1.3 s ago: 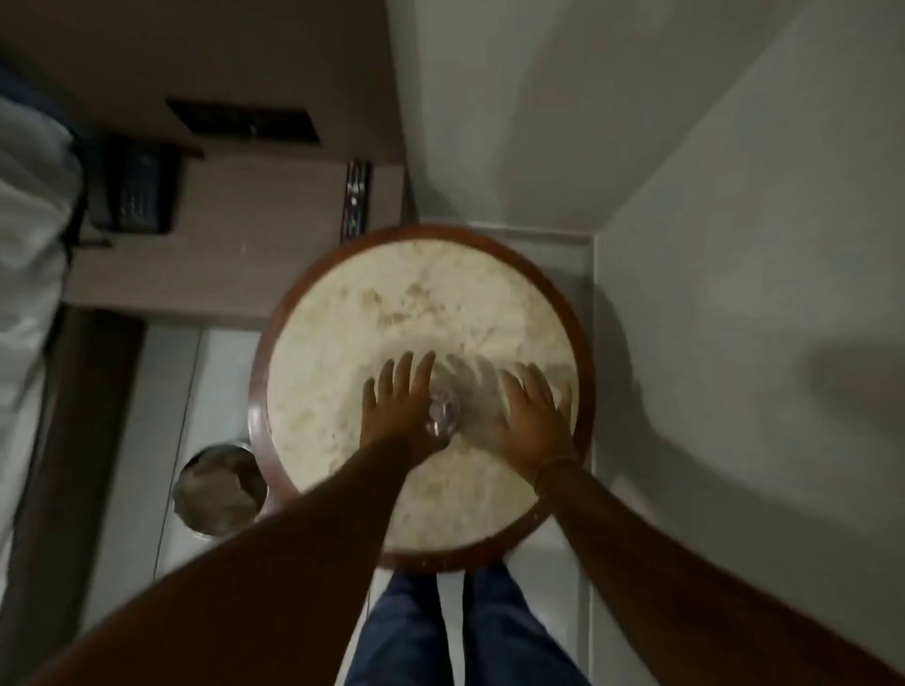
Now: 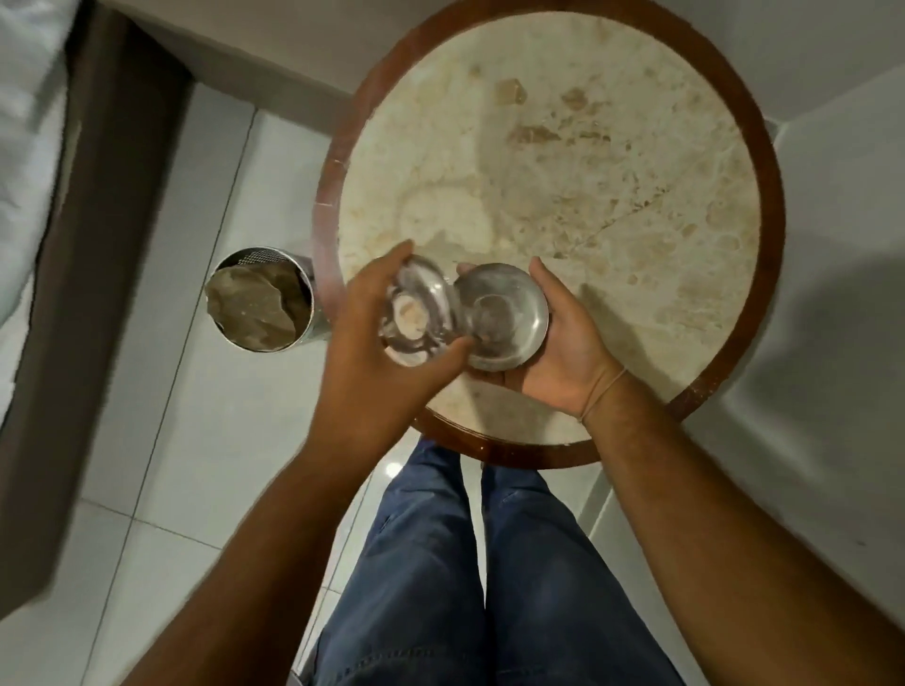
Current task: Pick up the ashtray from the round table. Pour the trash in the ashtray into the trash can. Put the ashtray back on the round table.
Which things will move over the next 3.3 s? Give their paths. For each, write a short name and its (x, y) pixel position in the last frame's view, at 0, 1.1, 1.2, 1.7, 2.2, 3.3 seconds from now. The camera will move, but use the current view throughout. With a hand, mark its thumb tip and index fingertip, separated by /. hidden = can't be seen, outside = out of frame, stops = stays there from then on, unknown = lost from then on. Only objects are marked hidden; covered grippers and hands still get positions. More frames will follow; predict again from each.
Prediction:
steel ashtray bowl: (499, 317) (80, 323) (63, 329) (122, 350) (116, 332) (405, 327)
ring-shaped steel ashtray lid: (416, 311) (230, 476) (237, 476) (223, 469) (196, 462) (391, 324)
left hand: (469, 349)/(405, 250) (243, 464)/(206, 466) (248, 463)/(215, 465) (230, 452)/(202, 460) (201, 445)/(171, 455) (436, 360)/(387, 261)
right hand: (531, 264)/(467, 284) (83, 342)/(64, 266) (67, 346)/(54, 270) (116, 369)/(113, 296) (110, 338)/(137, 293) (431, 278)/(393, 303)

